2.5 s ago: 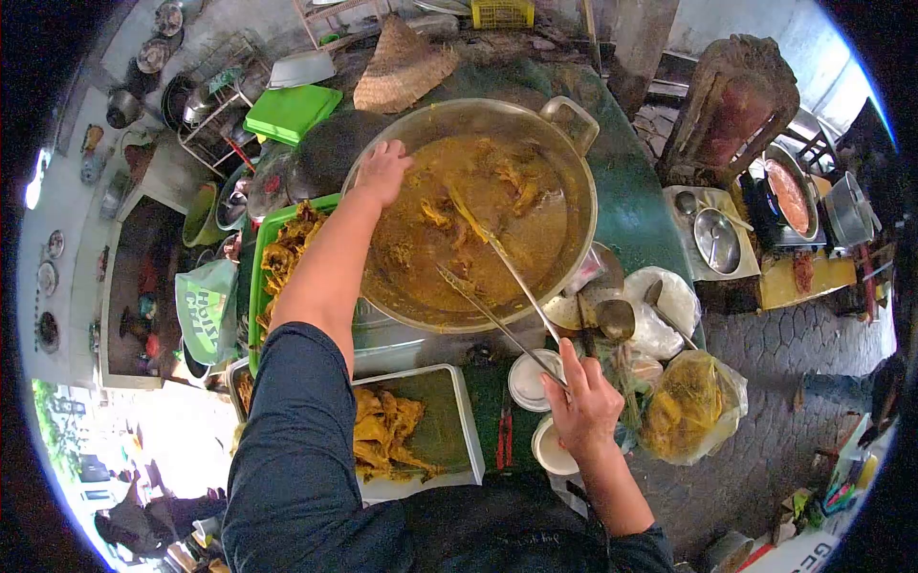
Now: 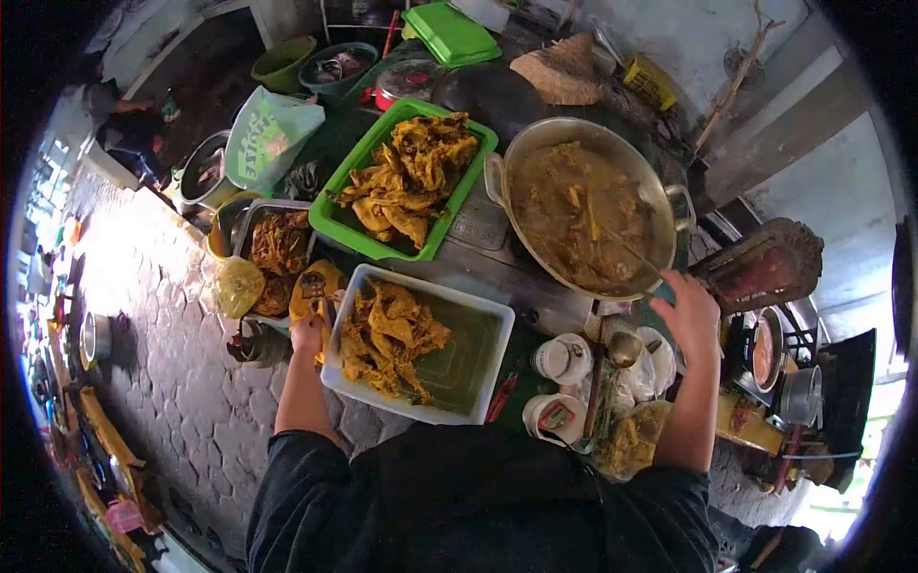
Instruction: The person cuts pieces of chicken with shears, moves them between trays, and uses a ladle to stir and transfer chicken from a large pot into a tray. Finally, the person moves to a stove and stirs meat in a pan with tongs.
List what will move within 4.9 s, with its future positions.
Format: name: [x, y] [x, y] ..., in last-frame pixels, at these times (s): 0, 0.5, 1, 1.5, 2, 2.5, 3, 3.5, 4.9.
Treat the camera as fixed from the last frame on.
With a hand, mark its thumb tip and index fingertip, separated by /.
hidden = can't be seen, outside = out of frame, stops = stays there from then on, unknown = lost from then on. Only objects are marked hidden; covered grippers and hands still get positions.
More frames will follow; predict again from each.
metal tongs: [635, 255] [650, 242] [663, 230] [675, 220] [679, 261] [641, 260] [589, 287] [487, 225] [94, 362]
yellow patterned cloth: [314, 292] [319, 310] [315, 312] [318, 315] [318, 315] [318, 315] [318, 315] [318, 315] hidden
left hand: [321, 318]/[316, 319] [321, 314]/[322, 316] [310, 321]/[315, 324] [300, 350]/[307, 351] [303, 378]/[315, 378] [313, 435]/[319, 435] [267, 490]/[273, 490] [298, 550]/[305, 547] [162, 509]/[164, 507]
right hand: [660, 300]/[670, 271] [600, 285]/[618, 254] [663, 265]/[681, 244] [685, 253]/[705, 239] [669, 310]/[694, 293] [625, 316]/[645, 305] [582, 323]/[603, 312] [489, 251]/[482, 252] [95, 359]/[99, 361]

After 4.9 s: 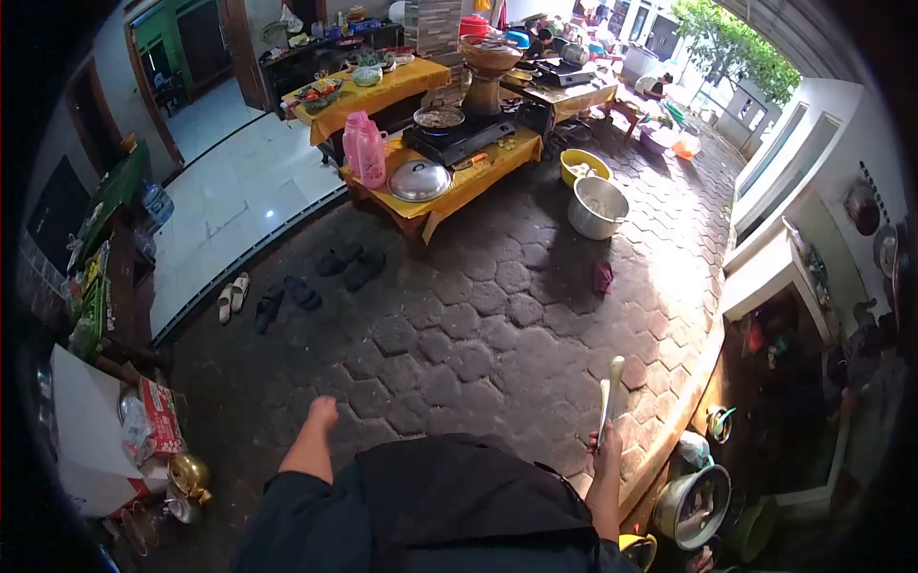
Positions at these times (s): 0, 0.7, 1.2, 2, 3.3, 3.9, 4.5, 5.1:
metal tongs: [608, 403] [574, 186] [499, 119] [449, 104] [447, 109] [437, 100] [444, 101] [452, 112]
left hand: [333, 397]/[336, 406] [392, 285]/[395, 290] [392, 231]/[395, 233] [437, 220]/[435, 229] [436, 165]/[436, 171] [434, 163]/[434, 169] [440, 177]/[441, 184] [434, 178]/[434, 184]
right hand: [610, 422]/[603, 427] [586, 201]/[590, 206] [508, 126]/[516, 125] [459, 104]/[462, 104] [459, 106]/[462, 109] [446, 99]/[446, 100] [452, 97]/[453, 99] [462, 110]/[466, 115]

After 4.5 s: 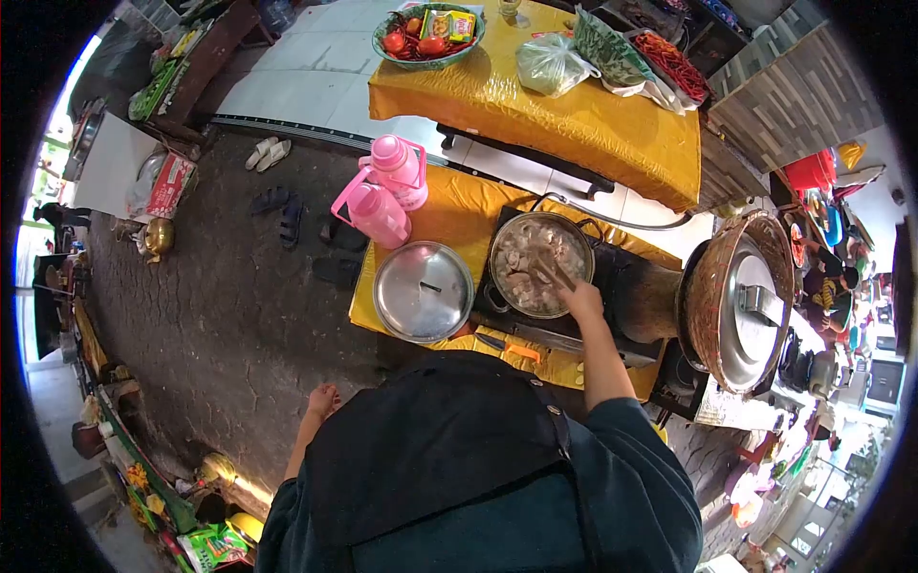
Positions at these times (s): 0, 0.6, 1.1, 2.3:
metal tongs: [554, 274] [551, 295] [548, 274] [550, 286]
right hand: [563, 292]/[576, 286] [560, 315]/[558, 325] [561, 289]/[563, 302] [566, 298]/[557, 310]

